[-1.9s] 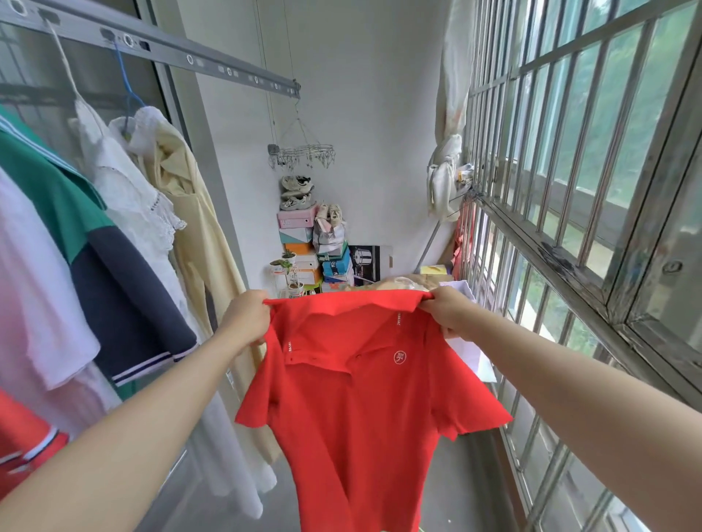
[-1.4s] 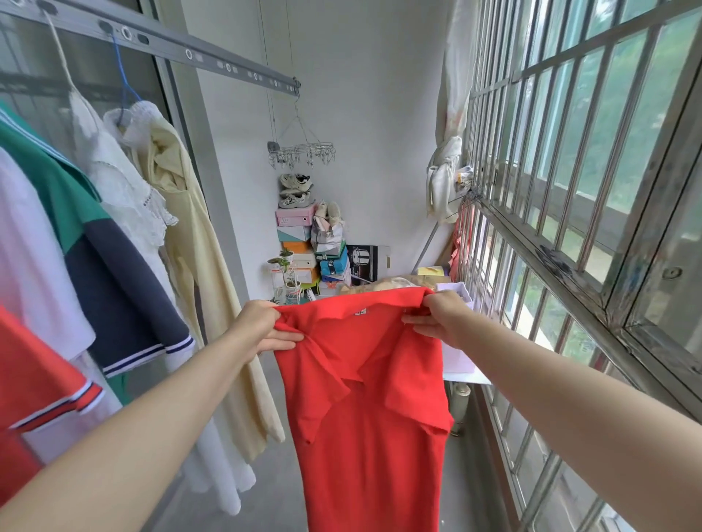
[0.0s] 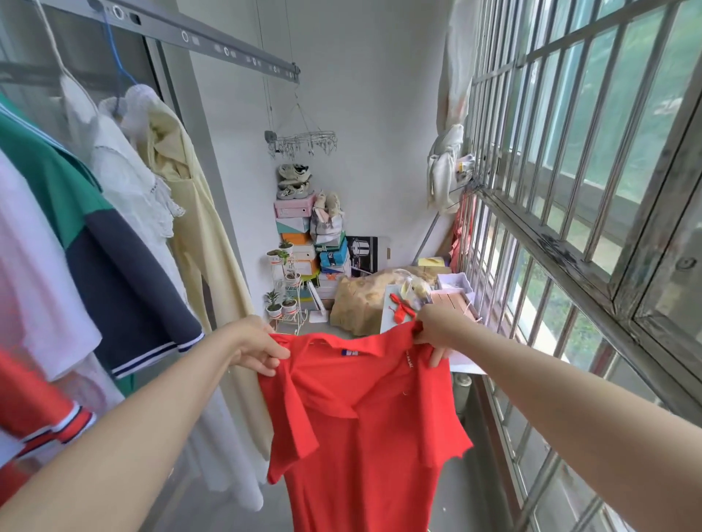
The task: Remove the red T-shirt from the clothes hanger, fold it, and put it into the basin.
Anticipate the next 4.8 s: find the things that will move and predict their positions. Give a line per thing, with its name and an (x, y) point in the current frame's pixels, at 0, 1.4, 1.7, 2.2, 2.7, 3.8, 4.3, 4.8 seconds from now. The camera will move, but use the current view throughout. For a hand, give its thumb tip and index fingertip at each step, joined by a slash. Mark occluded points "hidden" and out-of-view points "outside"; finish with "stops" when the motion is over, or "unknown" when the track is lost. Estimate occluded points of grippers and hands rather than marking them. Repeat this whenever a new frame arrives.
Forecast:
red T-shirt: (362, 422) (378, 412) (362, 414) (355, 410) (361, 404) (352, 417) (341, 410) (354, 459)
left hand: (283, 361)/(279, 352) (329, 311)/(318, 312) (317, 324)/(301, 331) (298, 305)/(290, 322) (346, 300)/(353, 321) (324, 328)/(345, 297) (298, 326)/(343, 353) (322, 396)/(315, 381)
right hand: (412, 329)/(424, 340) (408, 319)/(407, 325) (418, 325)/(420, 329) (382, 310)/(381, 323) (364, 310)/(375, 332) (371, 380)/(364, 378) (360, 337)/(349, 342) (367, 405)/(383, 354)

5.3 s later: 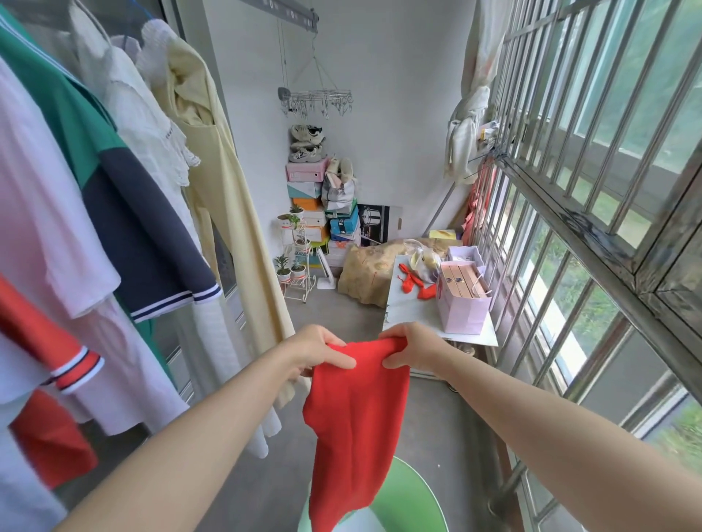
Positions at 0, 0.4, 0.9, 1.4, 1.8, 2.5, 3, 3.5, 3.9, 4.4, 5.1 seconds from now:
red T-shirt: (356, 422) (360, 428) (360, 400) (362, 405) (369, 408) (370, 409) (371, 439) (372, 426) (370, 410) (361, 430) (350, 406)
left hand: (356, 369)/(353, 356) (331, 368)/(321, 361) (346, 312)/(354, 310) (333, 308)/(341, 313) (316, 321)/(355, 345) (353, 386)/(353, 348) (343, 379)/(351, 353) (344, 379)/(344, 359) (346, 384)/(345, 358) (343, 383)/(333, 350) (347, 366)/(349, 342)
right hand: (384, 364)/(378, 336) (392, 367)/(381, 344) (391, 315)/(375, 328) (380, 362)/(369, 363) (392, 319)/(373, 339) (393, 356)/(391, 323) (386, 384)/(376, 353) (393, 370)/(368, 347) (389, 365)/(371, 343) (400, 368)/(367, 336) (402, 375)/(378, 334)

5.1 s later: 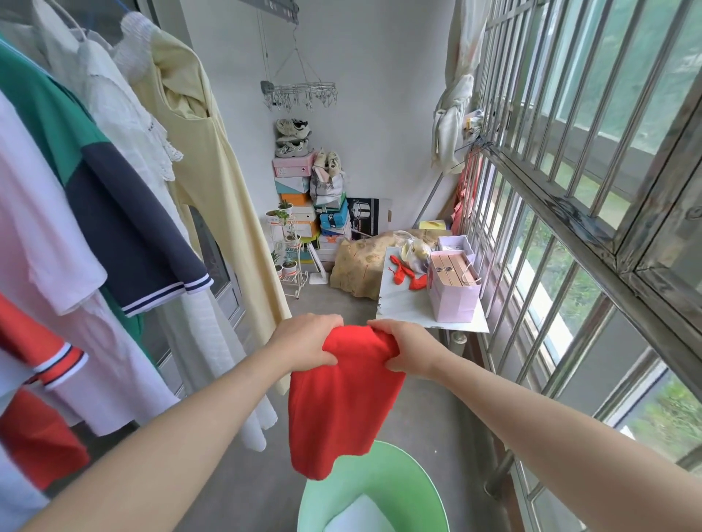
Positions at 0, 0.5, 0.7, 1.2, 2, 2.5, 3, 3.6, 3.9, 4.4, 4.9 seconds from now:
red T-shirt: (342, 395) (355, 411) (347, 416) (352, 381) (358, 398) (359, 427) (355, 395) (364, 426) (352, 410) (365, 395) (384, 391)
left hand: (339, 357)/(339, 332) (329, 351)/(324, 337) (333, 354)/(330, 339) (280, 320)/(312, 323) (338, 376)/(342, 356) (325, 395)/(338, 352) (313, 382)/(324, 371) (309, 360)/(316, 369) (293, 343)/(316, 356) (313, 393)/(333, 387) (314, 405)/(320, 398)
right hand: (393, 363)/(369, 323) (375, 323)/(363, 335) (364, 389)/(357, 368) (374, 325)/(357, 343) (375, 362)/(365, 344) (406, 384)/(380, 358) (387, 377)/(387, 366) (398, 343)/(377, 362) (380, 385)/(373, 385) (399, 344)/(388, 351) (412, 339)/(402, 347)

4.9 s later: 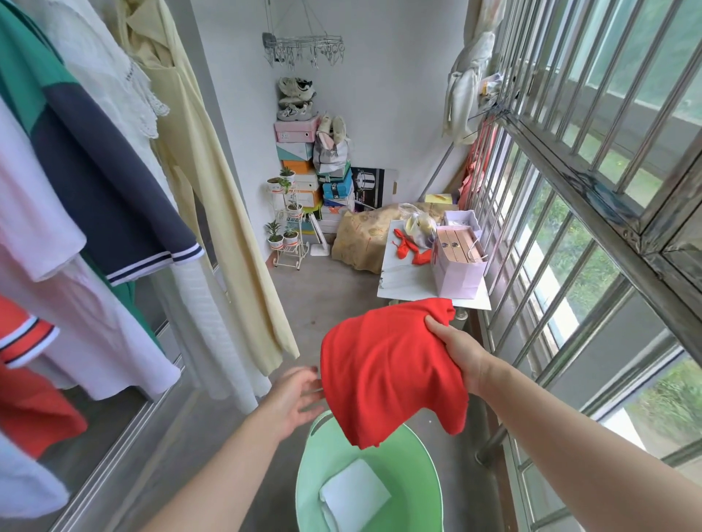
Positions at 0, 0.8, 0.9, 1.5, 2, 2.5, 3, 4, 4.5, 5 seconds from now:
red T-shirt: (389, 367) (357, 361) (360, 362) (365, 389) (376, 439) (370, 485) (364, 516) (350, 494) stops
left hand: (316, 379)/(322, 372) (319, 326)/(333, 333) (315, 342)/(319, 338) (314, 404)/(324, 381) (352, 439)/(356, 445) (351, 482)/(352, 479) (337, 531)/(339, 530) (331, 507)/(335, 502) (334, 511)/(338, 501) (357, 501)/(344, 469)
right hand: (421, 316)/(409, 324) (397, 347)/(383, 357) (401, 351)/(384, 364) (392, 378)/(391, 384) (400, 404)/(399, 406) (391, 466)/(395, 458) (391, 495)/(378, 470) (368, 478)/(371, 465) (375, 477)/(372, 465) (361, 497)/(353, 476)

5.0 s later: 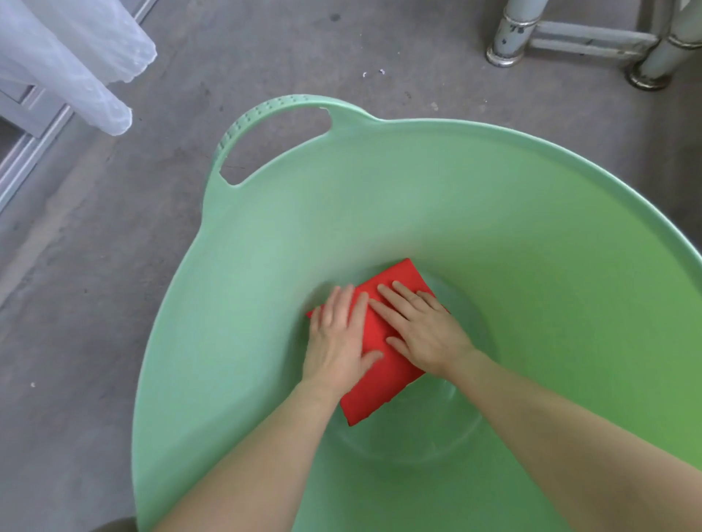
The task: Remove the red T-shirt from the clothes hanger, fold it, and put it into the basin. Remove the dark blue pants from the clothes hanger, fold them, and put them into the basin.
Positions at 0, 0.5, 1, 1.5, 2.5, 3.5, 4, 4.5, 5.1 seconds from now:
left hand: (381, 351)/(360, 290) (369, 389)/(351, 299) (321, 342)/(327, 308) unknown
right hand: (391, 344)/(379, 303) (439, 322)/(412, 285) (529, 324)/(459, 320) unknown

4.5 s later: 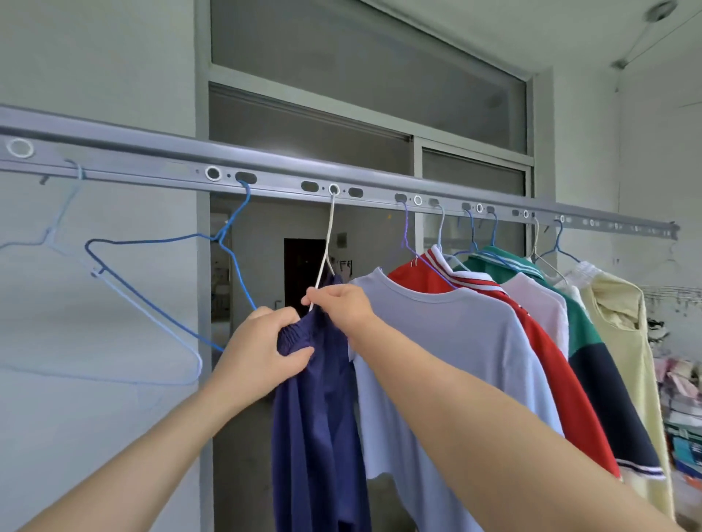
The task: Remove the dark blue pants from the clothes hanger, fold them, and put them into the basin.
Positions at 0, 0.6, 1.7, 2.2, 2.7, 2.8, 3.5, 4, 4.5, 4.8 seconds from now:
dark blue pants: (316, 433) (277, 456) (334, 476) (360, 523) outside outside outside outside outside outside
white wire hanger: (326, 272) (295, 281) (383, 266) (374, 311) (374, 311) (374, 311) hidden hidden hidden hidden
left hand: (309, 347)/(289, 346) (243, 368)/(245, 364) (295, 375)/(310, 372) (352, 400)/(369, 398) (448, 473)/(473, 475) (465, 484)/(487, 484) (648, 498)/(627, 492) (680, 467)/(633, 450) (684, 430)/(701, 442) (692, 483)/(683, 477)
right hand: (308, 292)/(304, 306) (277, 268)/(269, 281) (396, 287)/(380, 313) (410, 377)/(401, 363) outside outside outside outside outside outside

